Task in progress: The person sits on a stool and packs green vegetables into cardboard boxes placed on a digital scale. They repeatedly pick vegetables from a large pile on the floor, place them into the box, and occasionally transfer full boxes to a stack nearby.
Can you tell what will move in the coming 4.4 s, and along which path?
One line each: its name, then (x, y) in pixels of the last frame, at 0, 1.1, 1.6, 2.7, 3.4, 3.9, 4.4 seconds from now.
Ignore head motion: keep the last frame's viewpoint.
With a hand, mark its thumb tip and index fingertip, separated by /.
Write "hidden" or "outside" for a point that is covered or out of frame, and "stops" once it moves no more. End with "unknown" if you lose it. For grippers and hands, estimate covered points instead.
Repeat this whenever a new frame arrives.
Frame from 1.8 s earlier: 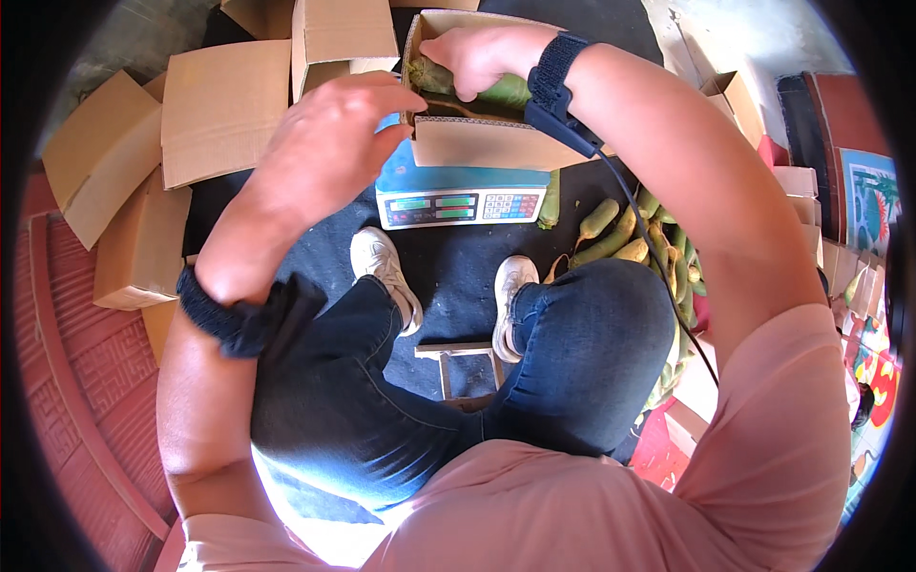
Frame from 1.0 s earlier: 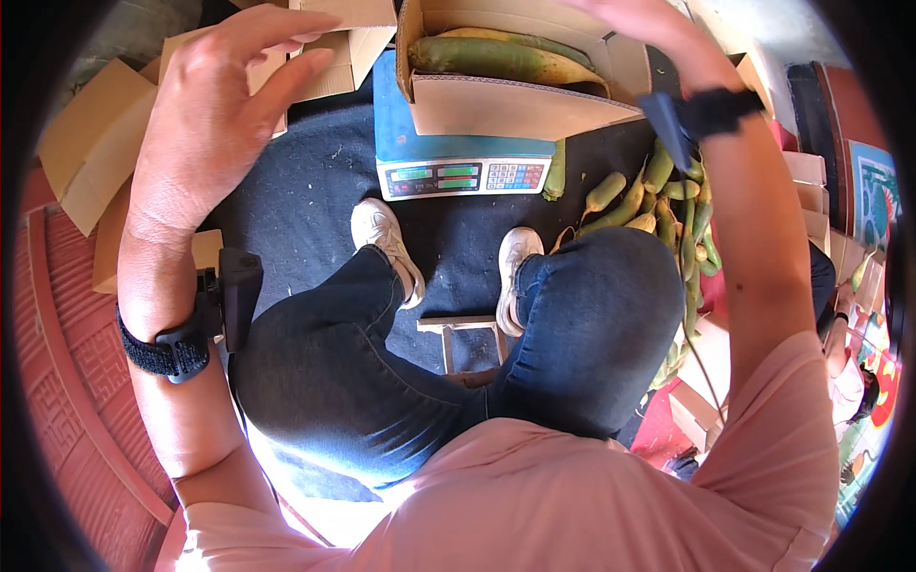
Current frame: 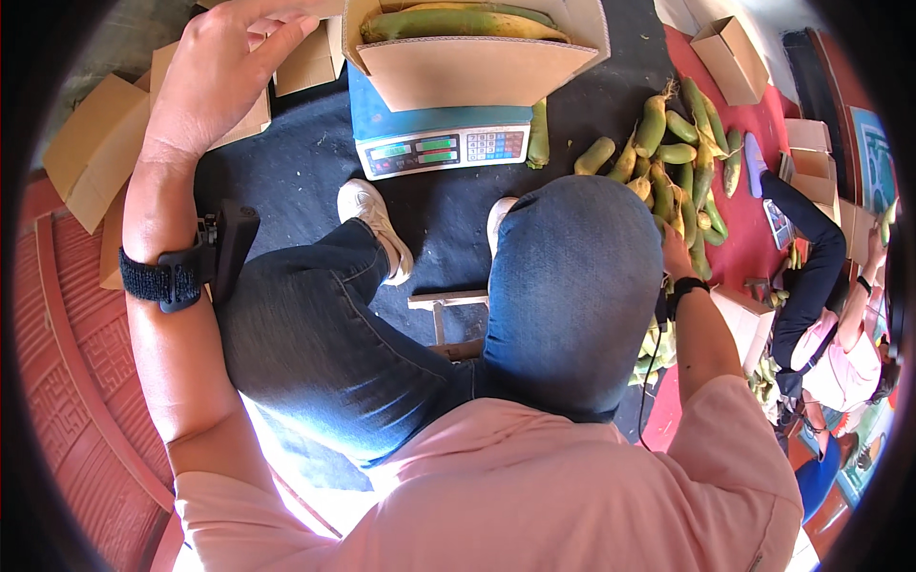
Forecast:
open cardboard box: (469, 46) (469, 46) (469, 46) (323, 123) (318, 410) (292, 447) (292, 447)
long green radish: (461, 26) hidden hidden (351, 143) hidden hidden hidden
long green radish: (676, 226) (435, 41) (441, 42) (340, 127) (332, 422) (270, 426) hidden
open cardboard box: (243, 112) (243, 112) (243, 112) (243, 112) (243, 112) (166, 113) (250, 13)
left hand: (309, 21)/outside (354, 30)/(363, 8) (361, 24)/(370, 3) (257, 235)/(261, 237) (341, 468)/(342, 467) (204, 414)/(177, 420) (171, 109)/(175, 105)
right hand: (656, 244)/(666, 221) (477, 47)/(461, 20) (476, 36)/(453, 9) (429, 29)/(430, 30) (269, 208)/(262, 199) (244, 87)/(214, 79) outside

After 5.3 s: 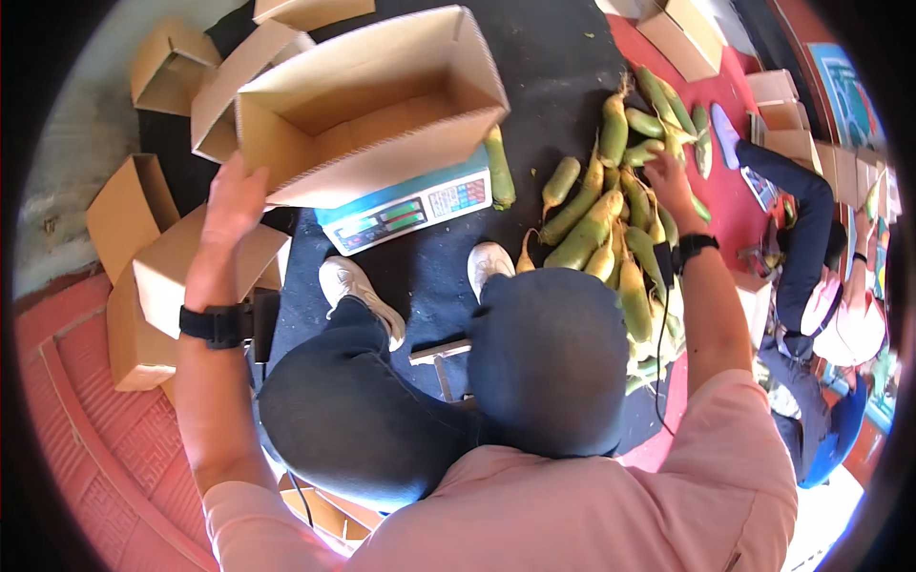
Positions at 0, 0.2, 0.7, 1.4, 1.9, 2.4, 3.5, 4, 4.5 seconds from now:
open cardboard box: (366, 114) (374, 111) (374, 111) (374, 111) (394, 114) (376, 102) (400, 106) (392, 116) (388, 123)
long green radish: (644, 253) (644, 253) (652, 255) outside (369, 119) (378, 137) (381, 152) (392, 150) (392, 150)
left hand: (270, 160)/(267, 158) (227, 178)/(227, 151) (188, 159)/(168, 107) (242, 150)/(229, 150) (274, 167)/(274, 173) (268, 157)/(266, 162) (290, 131)/(276, 119) (269, 139)/(264, 130) (274, 153)/(265, 148)
right hand: (653, 165)/(656, 148) (672, 271)/(678, 250) (659, 284)/(672, 254) outside (414, 133)/(364, 94) (422, 145)/(381, 111) (391, 165)/(345, 137) (362, 150)/(327, 110) (660, 186)/(666, 175)

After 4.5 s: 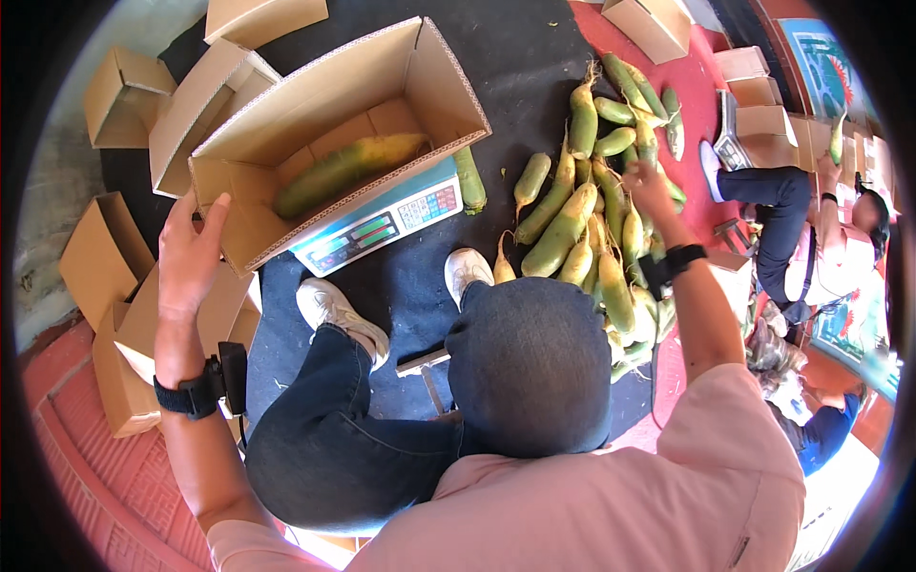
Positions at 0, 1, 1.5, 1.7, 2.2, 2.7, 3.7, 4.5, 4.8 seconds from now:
open cardboard box: (338, 150) (331, 150) (316, 142) (324, 145) (313, 141) (313, 143) (312, 144) (324, 147) (332, 149)
long green radish: (634, 179) (613, 194) (330, 127) (339, 136) (366, 99) (338, 131) (347, 138) (339, 134) (339, 134)
left hand: (225, 202)/(215, 196) (222, 230)/(209, 210) (229, 232)/(210, 193) (233, 232)/(216, 189) (222, 226)/(206, 187) (226, 232)/(206, 190) (228, 233)/(209, 189) (217, 227)/(204, 199) (220, 219)/(211, 192)
right hand: (624, 175)/(629, 162) (654, 228)/(647, 175) (345, 128)/(324, 97) (360, 139)/(339, 110) (392, 91)/(383, 82) (341, 120)/(321, 119) (330, 149)/(327, 150) (551, 52)/(537, 23) (602, 313)/(623, 283)

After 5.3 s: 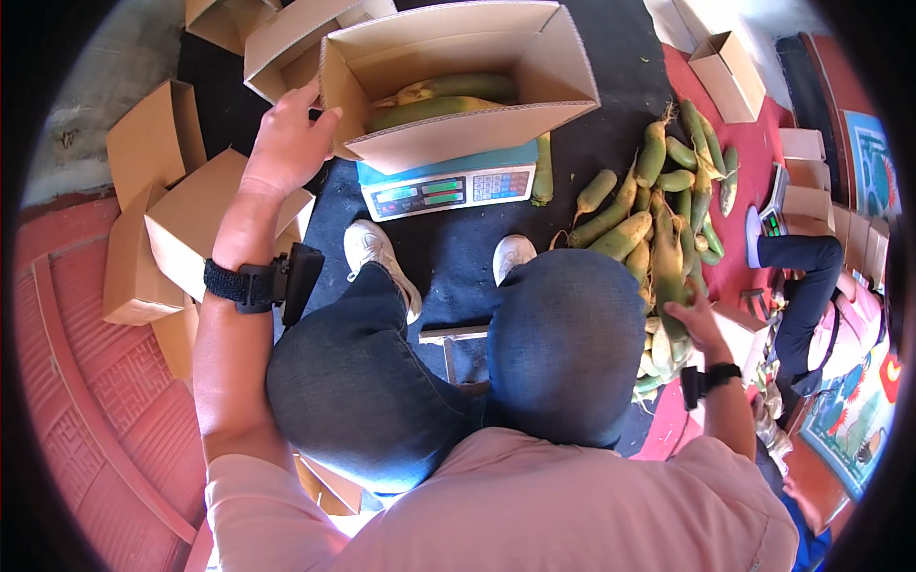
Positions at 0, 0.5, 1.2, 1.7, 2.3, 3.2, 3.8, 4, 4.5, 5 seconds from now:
long green radish: (668, 275) (455, 46) (467, 83) (468, 81) (456, 80) stops
long green radish: hidden hidden hidden hidden (636, 259) (636, 259) (640, 261) (646, 262) (535, 49) (446, 104)
left hand: (336, 111)/(331, 101) (333, 110)/(328, 105) (335, 113)/(328, 91) (334, 107)/(331, 89) (271, 90)/(262, 71) (278, 82)/(275, 55) (287, 80)/(286, 54) (299, 87)/(297, 58) (317, 98)/(291, 72) (349, 117)/(337, 115)
right hand: (666, 307)/(686, 279) (534, 69)/(487, 22) (505, 88)/(484, 70) (494, 84)/(495, 67) (598, 242)/(636, 248) (618, 277)/(652, 267) (612, 277)/(644, 288) (631, 261)/(632, 263) (603, 72)/(552, 15) (497, 108)/(466, 82)

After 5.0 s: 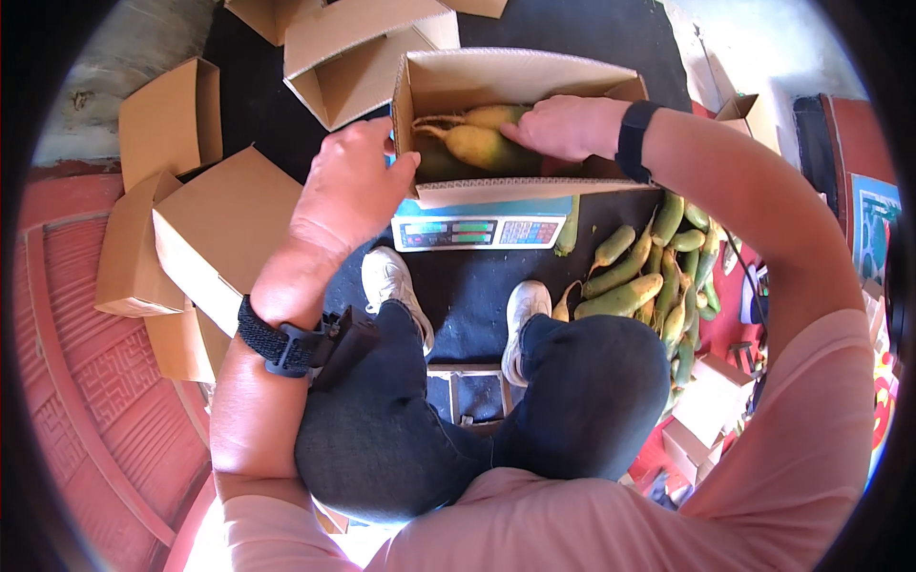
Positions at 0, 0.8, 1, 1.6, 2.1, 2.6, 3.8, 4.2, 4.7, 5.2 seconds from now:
open cardboard box: (515, 126) (510, 128) (514, 127) (520, 130) (522, 131) (517, 130) (528, 163) (526, 158) (529, 139) (525, 129)
long green radish: (498, 149) (502, 150) (527, 97) (519, 138) (519, 157) (507, 170) (521, 153) stops
long green radish: hidden hidden hidden hidden hidden hidden (673, 319) (680, 305) (787, 172) (512, 97)
left hand: (410, 156)/(394, 148) (403, 156)/(389, 151) (400, 159)/(386, 153) (401, 157)/(384, 150) (401, 157)/(381, 154) (404, 164)/(395, 153) (391, 145)/(362, 156) (396, 139)/(362, 154) (404, 151)/(379, 155) (409, 153)/(392, 148)
right hand: (546, 160)/(517, 126) (530, 172)/(474, 140) (536, 117)/(508, 64) (568, 111)/(557, 99) (569, 166)/(558, 130) (565, 186)/(561, 157) (656, 333)/(673, 328) (662, 308)/(680, 306) (834, 187)/(817, 155) (541, 70)/(528, 60)

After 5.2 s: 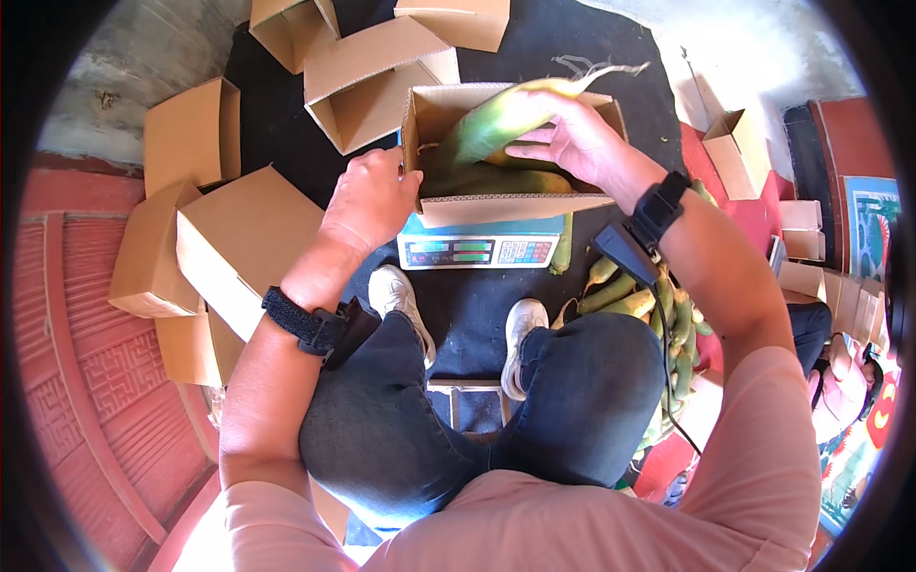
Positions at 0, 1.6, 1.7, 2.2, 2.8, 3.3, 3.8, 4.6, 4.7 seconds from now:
open cardboard box: (512, 152) (518, 175) stops
long green radish: (498, 123) (498, 157) stops
long green radish: hidden hidden hidden (654, 305) (654, 305) (660, 299) (732, 258) (535, 142) (535, 142)
left hand: (414, 173)/(400, 169) (355, 111)/(339, 111) (300, 127)/(281, 117) (378, 148)/(347, 97) (300, 123)/(287, 95) (337, 99)/(314, 62) (316, 112)/(305, 72) (344, 115)/(331, 72) (363, 110)/(347, 66)
right hand: (524, 100)/(514, 93) (724, 259)/(726, 255) (664, 322)/(675, 312) (619, 366)/(632, 349) (645, 327)/(662, 330) (650, 306)/(650, 310) (713, 302)/(722, 279) (548, 165)/(539, 131) (549, 170)/(541, 131)

